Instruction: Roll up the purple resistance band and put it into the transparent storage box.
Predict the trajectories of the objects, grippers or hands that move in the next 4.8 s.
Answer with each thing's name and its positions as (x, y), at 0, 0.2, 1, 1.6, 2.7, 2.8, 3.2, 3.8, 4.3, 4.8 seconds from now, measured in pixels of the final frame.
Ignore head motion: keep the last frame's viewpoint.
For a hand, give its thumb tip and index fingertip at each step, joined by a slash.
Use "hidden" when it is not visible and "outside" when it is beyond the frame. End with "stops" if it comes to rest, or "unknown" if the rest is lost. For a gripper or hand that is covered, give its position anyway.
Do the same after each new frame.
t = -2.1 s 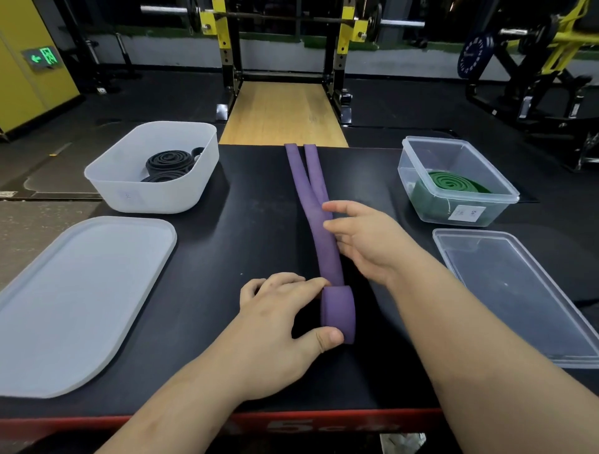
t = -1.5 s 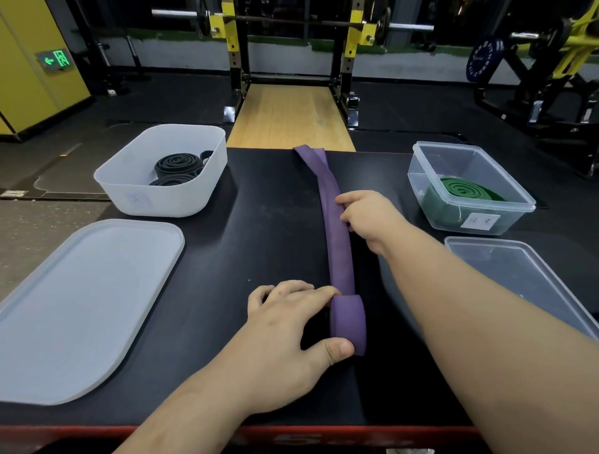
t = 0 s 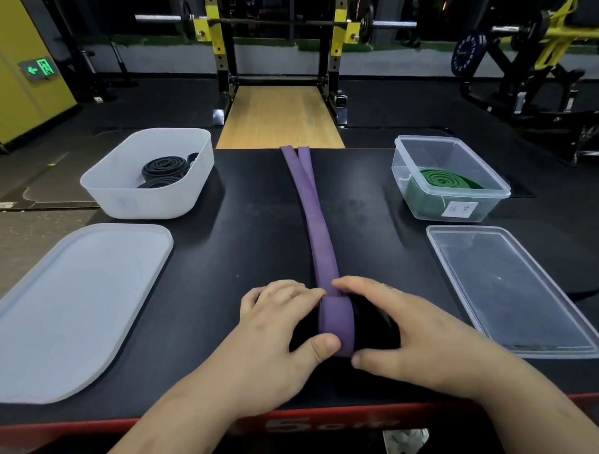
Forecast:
purple resistance band: (330, 290) (330, 292) (333, 302) (331, 296) (333, 294) (335, 298) (330, 293) (330, 296) (339, 301) (337, 303)
left hand: (333, 337)/(328, 283) (337, 332)/(332, 284) (344, 357)/(330, 298) (339, 360)/(328, 281) (339, 360)/(330, 287) (339, 362)/(331, 298) (334, 342)/(322, 278) (332, 343)/(322, 280) (342, 352)/(333, 279) (344, 354)/(339, 294)
right hand: (352, 366)/(332, 280) (344, 366)/(329, 289) (345, 353)/(331, 293) (342, 359)/(331, 287) (345, 339)/(333, 286) (350, 355)/(335, 287) (345, 353)/(331, 278) (342, 360)/(329, 280) (356, 363)/(339, 287) (351, 372)/(334, 291)

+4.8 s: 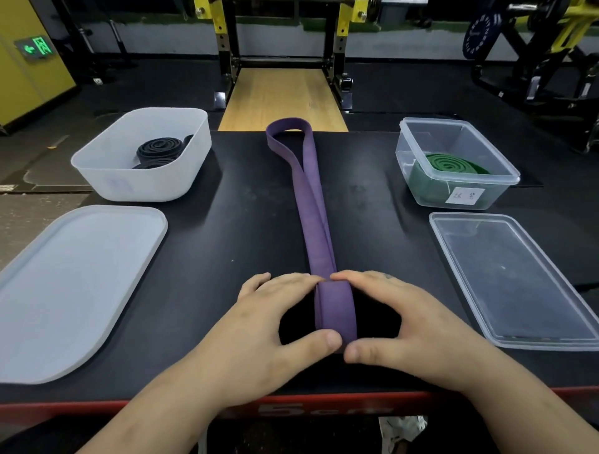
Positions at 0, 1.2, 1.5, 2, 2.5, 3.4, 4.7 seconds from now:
left hand: (336, 341)/(334, 280) (337, 345)/(326, 269) (339, 341)/(327, 268) (339, 343)/(328, 272) (332, 341)/(325, 271) (330, 332)/(325, 271) (333, 355)/(328, 281)
right hand: (343, 359)/(328, 277) (307, 166)/(308, 171) (323, 174)/(328, 157) (324, 180)/(316, 169) (324, 200)/(312, 186) (336, 356)/(325, 260) (339, 359)/(326, 269)

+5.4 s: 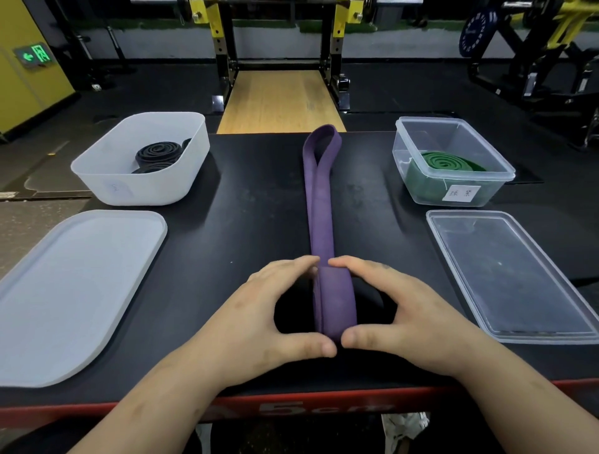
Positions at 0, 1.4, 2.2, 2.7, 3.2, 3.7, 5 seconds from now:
left hand: (337, 355)/(325, 262) (340, 356)/(341, 272) (335, 347)/(324, 260) (337, 351)/(328, 262) (338, 350)/(339, 274) (338, 355)/(333, 266) (334, 363)/(326, 266)
right hand: (341, 347)/(329, 262) (346, 354)/(335, 255) (353, 272)/(328, 263) (334, 351)/(325, 266) (347, 350)/(331, 258) (347, 337)/(331, 265) (330, 198)/(310, 176)

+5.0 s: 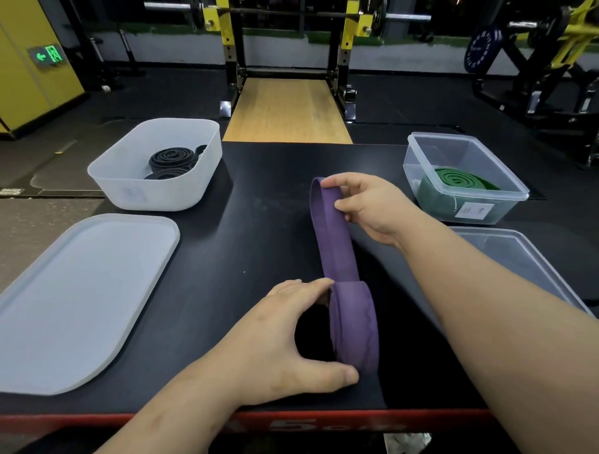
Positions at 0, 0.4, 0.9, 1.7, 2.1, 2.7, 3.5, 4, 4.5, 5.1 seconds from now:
purple resistance band: (350, 304) (346, 306) (353, 313) (354, 297) (357, 303) (359, 299) (359, 301) (358, 294) (354, 283) (353, 302)
left hand: (351, 383)/(342, 282) (345, 383)/(334, 275) (348, 397)/(348, 282) (357, 344)/(358, 284) (361, 341)/(357, 309) (368, 375)/(360, 281) (371, 374)/(357, 292) (362, 366)/(351, 268) (361, 349)/(347, 247) (362, 372)/(345, 278)
right hand: (343, 211)/(324, 189) (330, 209)/(317, 185) (330, 215)/(314, 198) (380, 379)/(357, 262) (365, 370)/(354, 275) (373, 370)/(355, 266) (369, 380)/(353, 270) (371, 364)/(358, 258) (362, 333)/(350, 246) (370, 358)/(347, 266)

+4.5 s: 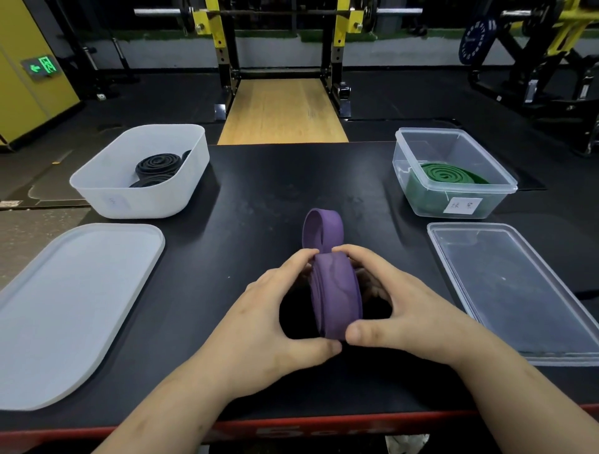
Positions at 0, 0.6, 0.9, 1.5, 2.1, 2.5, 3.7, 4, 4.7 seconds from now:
purple resistance band: (333, 286) (332, 305) (331, 291) (328, 265) (326, 294) (329, 269) (356, 308) stops
left hand: (341, 353)/(325, 249) (342, 377)/(325, 280) (342, 351)/(317, 252) (321, 301)/(311, 257) (314, 322)/(316, 295) (343, 307)/(312, 270) (335, 273)/(336, 252) (330, 254)/(341, 254) (333, 263)/(355, 247)
right hand: (340, 338)/(330, 248) (348, 363)/(327, 269) (339, 308)/(322, 279) (348, 242)/(338, 278) (330, 302)/(334, 329) (350, 253)/(330, 274) (383, 359)/(359, 261) (378, 356)/(356, 260) (376, 359)/(360, 238)

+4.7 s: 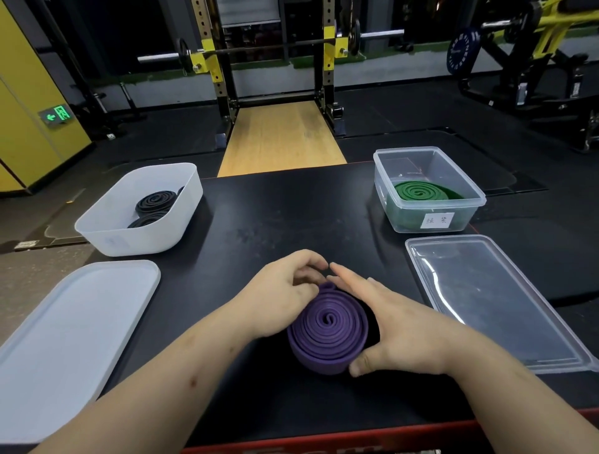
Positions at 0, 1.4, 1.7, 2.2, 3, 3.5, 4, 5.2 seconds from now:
purple resistance band: (328, 329) (350, 247) (392, 169) (414, 148) (409, 169) (410, 173) (412, 169) (310, 233)
transparent storage box: (428, 191) (428, 191) (428, 191) (428, 191) (428, 191) (428, 191) (425, 189) (316, 272)
left hand: (309, 286)/(328, 270) (335, 274)/(328, 220) (375, 178)/(367, 146) (400, 190)/(406, 178) (403, 189)/(405, 191) (402, 190)/(403, 192) (408, 200)/(404, 193) (278, 320)/(274, 290)
right hand: (350, 377)/(330, 262) (359, 292)/(340, 200) (397, 198)/(381, 142) (408, 165)/(414, 130) (409, 178)/(402, 156) (428, 169)/(407, 160) (425, 169)/(415, 153) (368, 248)/(338, 210)

